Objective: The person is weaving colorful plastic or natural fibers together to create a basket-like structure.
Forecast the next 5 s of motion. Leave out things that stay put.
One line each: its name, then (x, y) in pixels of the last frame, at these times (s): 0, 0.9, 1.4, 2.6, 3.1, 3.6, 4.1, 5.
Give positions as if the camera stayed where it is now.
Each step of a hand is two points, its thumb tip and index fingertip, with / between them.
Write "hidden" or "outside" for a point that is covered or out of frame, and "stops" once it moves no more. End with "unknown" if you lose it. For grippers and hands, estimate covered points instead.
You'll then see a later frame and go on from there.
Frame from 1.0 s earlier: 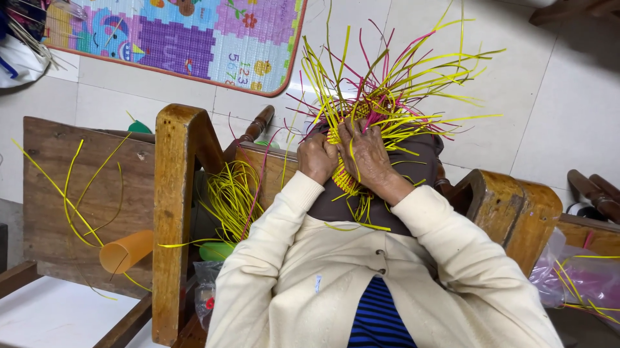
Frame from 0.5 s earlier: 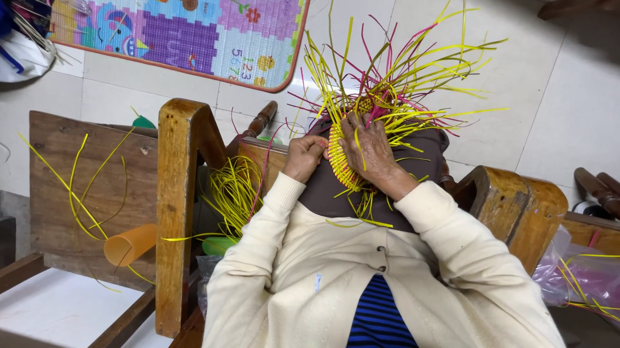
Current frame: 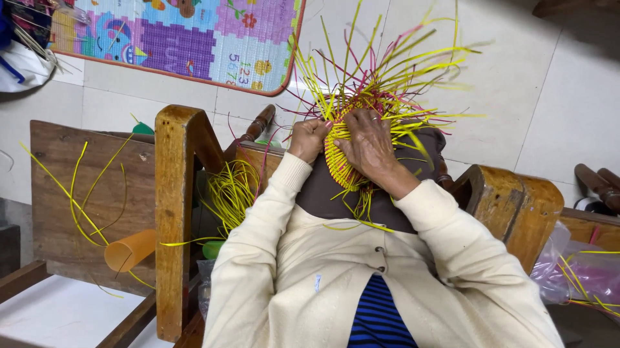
yellow and pink woven basket with loose strands: (356, 133) (339, 139) stops
left hand: (329, 125)/(332, 131) (311, 163)/(317, 161) (312, 163)/(317, 162) (314, 164)/(317, 165) (305, 166)/(311, 166) (307, 149)/(313, 146) (312, 165)/(318, 162) (309, 157)/(317, 153)
right hand: (335, 139)/(344, 120) (321, 150)/(329, 122) (323, 152)/(330, 123) stops

